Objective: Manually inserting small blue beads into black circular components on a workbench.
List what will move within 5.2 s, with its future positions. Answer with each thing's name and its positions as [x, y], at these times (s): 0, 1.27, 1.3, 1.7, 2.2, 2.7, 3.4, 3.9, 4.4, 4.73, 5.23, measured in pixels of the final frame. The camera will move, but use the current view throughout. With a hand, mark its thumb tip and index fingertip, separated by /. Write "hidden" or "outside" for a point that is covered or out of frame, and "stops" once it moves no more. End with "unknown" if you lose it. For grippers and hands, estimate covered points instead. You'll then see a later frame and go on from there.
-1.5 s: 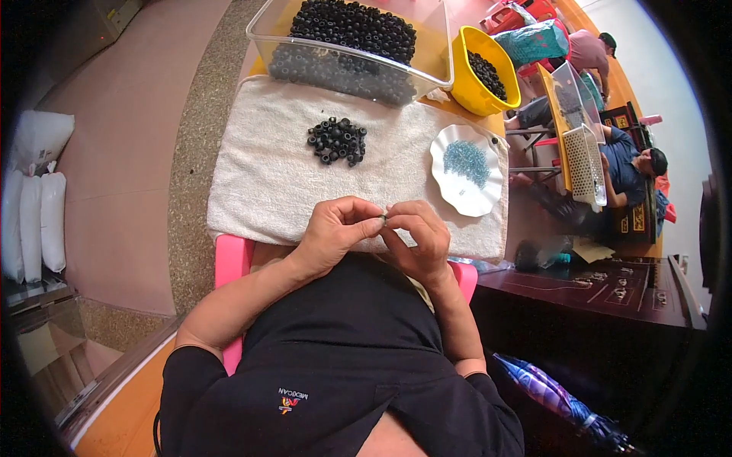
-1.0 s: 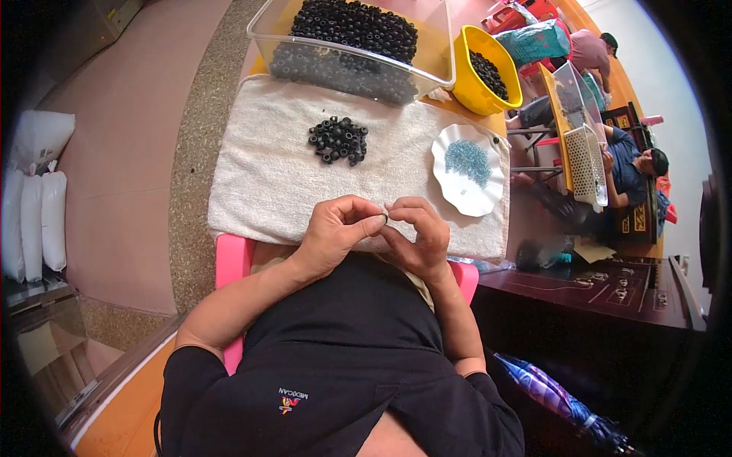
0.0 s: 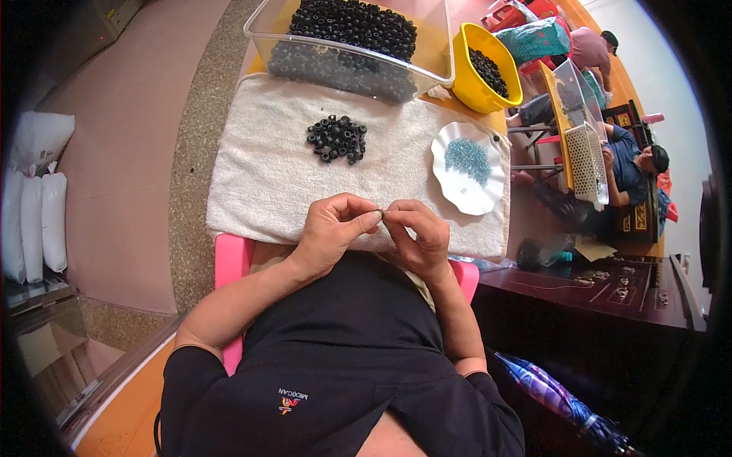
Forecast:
black circular component: [382, 214] [387, 216] [387, 216] [383, 215] [389, 209] [407, 186] [382, 201] [379, 209] [378, 212] stops
left hand: [375, 217]/[375, 212] [374, 213]/[378, 209] [374, 214]/[378, 209] [376, 219]/[377, 213] [371, 210]/[368, 203] [363, 204]/[362, 201] [367, 204]/[369, 198] [373, 217]/[377, 205] [372, 220]/[373, 209] stops
right hand: [388, 220]/[391, 213] [382, 225]/[392, 207] [382, 225]/[391, 207] [380, 228]/[385, 210] [389, 218]/[394, 202] [402, 193]/[409, 179] [387, 208]/[387, 192] [384, 211]/[380, 201] [382, 216]/[380, 208] [382, 220]/[380, 212] [386, 220]/[386, 217]

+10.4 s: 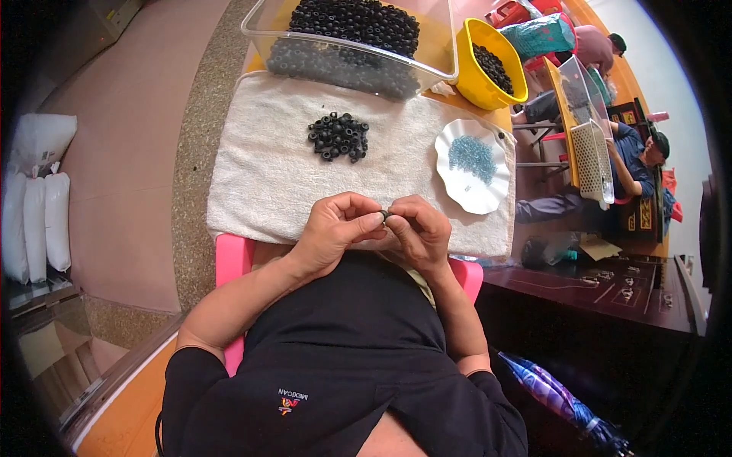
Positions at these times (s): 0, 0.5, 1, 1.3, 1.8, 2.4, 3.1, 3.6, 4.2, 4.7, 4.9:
black circular component: [384, 215] [380, 210] [380, 209] [380, 209] [373, 203] [368, 199] [369, 199] [375, 204] [383, 218] [387, 224] [381, 215]
small black insert: hidden hidden hidden [392, 204] [411, 194] [399, 197] hidden hidden [389, 218] [401, 202] [401, 202]
left hand: [375, 217]/[377, 211] [375, 218]/[376, 208] [373, 216]/[374, 206] [374, 215]/[375, 205] [366, 210]/[371, 202] [361, 205]/[363, 197] [363, 204]/[364, 196] [369, 211]/[369, 203] [378, 224]/[379, 215] [378, 226]/[382, 216] [374, 218]/[379, 208]
right hand: [388, 218]/[392, 213] [388, 212]/[385, 211] [393, 209]/[385, 206] [398, 204]/[392, 203] [417, 196]/[412, 196] [406, 204]/[408, 195] [391, 213]/[387, 204] [398, 208]/[400, 200] [388, 224]/[389, 218] [405, 213]/[408, 210] [414, 202]/[413, 198]

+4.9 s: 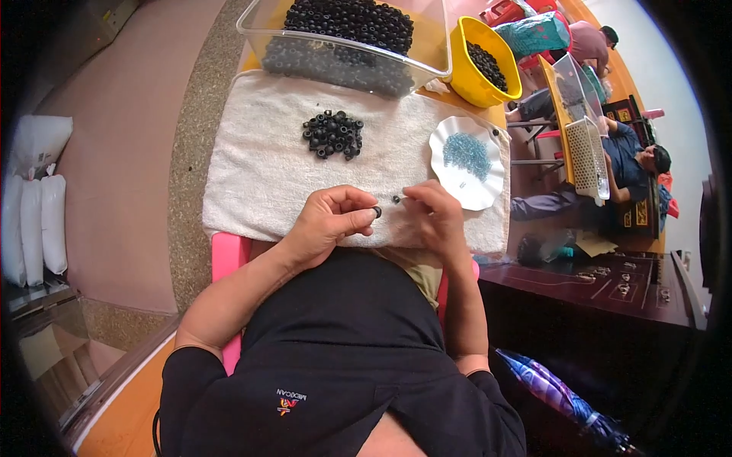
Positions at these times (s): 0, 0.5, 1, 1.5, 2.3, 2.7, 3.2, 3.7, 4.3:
small black insert: [396, 199] [393, 204] [390, 210] [386, 216] hidden hidden hidden hidden hidden
right hand: [409, 200]/[409, 195] [398, 211]/[392, 199] [400, 214]/[392, 201] [389, 221]/[387, 215] [383, 214]/[380, 212] [383, 212]/[387, 200] [376, 214]/[386, 201] [377, 214]/[386, 204] [374, 218]/[383, 195]

